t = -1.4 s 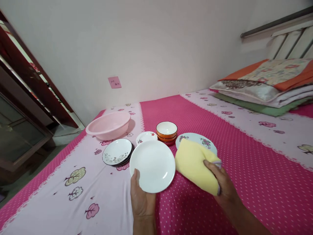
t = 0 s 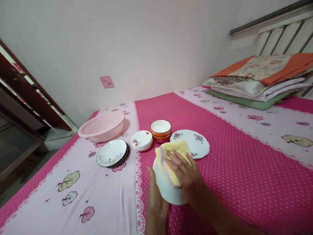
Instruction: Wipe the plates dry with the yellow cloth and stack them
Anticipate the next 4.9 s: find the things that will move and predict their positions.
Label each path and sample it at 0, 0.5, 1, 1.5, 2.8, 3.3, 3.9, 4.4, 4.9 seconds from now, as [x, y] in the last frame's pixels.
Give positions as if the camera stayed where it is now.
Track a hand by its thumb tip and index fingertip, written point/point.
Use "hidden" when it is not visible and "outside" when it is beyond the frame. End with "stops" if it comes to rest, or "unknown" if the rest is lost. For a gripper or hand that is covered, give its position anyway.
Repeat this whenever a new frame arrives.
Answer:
plain white plate: [173, 179] [155, 171] [173, 172] [165, 171] [167, 172] [157, 169] [159, 169] stops
yellow cloth: [174, 162] [176, 179] [164, 177] [180, 162] [173, 162] [162, 183] [167, 186] [165, 185] [164, 181]
left hand: [152, 166]/[165, 158] [136, 170]/[146, 160] [147, 169]/[160, 161] [145, 166]/[158, 157] [146, 167]/[155, 157] [140, 168]/[157, 161] [140, 169]/[159, 160] [143, 168]/[160, 161] [140, 166]/[157, 158]
right hand: [177, 173]/[165, 160] [180, 194]/[164, 177] [170, 195]/[153, 175] [182, 172]/[171, 160] [174, 173]/[163, 160] [168, 207]/[148, 184] [185, 181]/[183, 190] [170, 200]/[153, 178] [169, 190]/[155, 176]

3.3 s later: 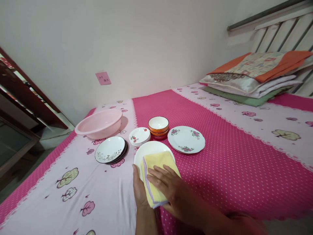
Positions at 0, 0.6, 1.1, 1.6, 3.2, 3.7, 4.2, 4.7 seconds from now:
plain white plate: [155, 164] [156, 164] [159, 165] [158, 165] hidden [158, 163] [149, 163] [161, 161]
yellow cloth: [159, 177] [164, 179] [162, 178] [161, 175] [166, 168] [176, 156] [164, 177] [158, 183]
right hand: [165, 199]/[146, 178] [181, 173]/[179, 182] [167, 192]/[151, 172] [167, 183]/[153, 170] [171, 182]/[161, 165] [183, 168]/[173, 152] [175, 192]/[157, 177] [162, 194]/[148, 183]

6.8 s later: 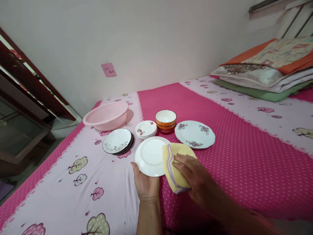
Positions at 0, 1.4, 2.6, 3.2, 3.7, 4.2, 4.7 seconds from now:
plain white plate: [154, 156] [158, 157] [147, 157] [150, 156] [150, 156] [174, 159] [170, 160]
yellow cloth: [178, 166] [179, 149] [169, 175] [181, 156] [169, 175] [173, 162] [188, 144]
left hand: [132, 160]/[142, 148] [135, 159]/[145, 147] [126, 162]/[138, 148] [127, 161]/[136, 149] [129, 161]/[143, 148] [153, 158]/[165, 149] [146, 156]/[157, 146]
right hand: [191, 181]/[172, 164] [190, 163]/[176, 145] [173, 182]/[157, 177] [187, 167]/[174, 158] [175, 185]/[157, 177] [172, 177]/[162, 159] [190, 155]/[186, 136]

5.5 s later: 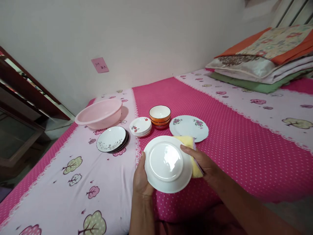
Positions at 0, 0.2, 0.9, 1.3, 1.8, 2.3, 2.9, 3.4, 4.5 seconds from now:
plain white plate: [168, 164] [165, 158] [174, 140] [173, 139] [173, 140] [161, 146] [155, 151] [174, 155] [169, 155]
yellow cloth: [192, 155] [192, 153] [199, 147] [198, 147] [196, 149] [183, 161] [178, 154] [174, 148] [174, 143]
left hand: [145, 152]/[154, 146] [143, 152]/[150, 144] [166, 156]/[164, 146] [163, 155]/[164, 149] [170, 159]/[161, 142] [161, 158]/[149, 141] [154, 162]/[148, 144] [180, 177]/[178, 154] [164, 171]/[160, 145]
right hand: [179, 146]/[172, 142] [181, 142]/[175, 138] [193, 134]/[188, 131] [193, 134]/[188, 130] [192, 136]/[186, 133] [178, 145]/[173, 141] unknown

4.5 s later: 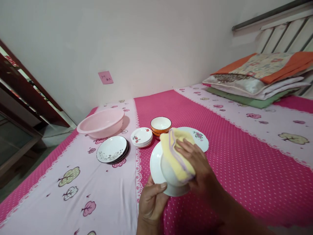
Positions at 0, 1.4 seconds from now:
plain white plate: [171, 168] [159, 171]
yellow cloth: [177, 155] [159, 194]
left hand: [167, 185]/[162, 157] [135, 166]/[163, 162]
right hand: [182, 171]/[176, 148] [170, 199]/[155, 188]

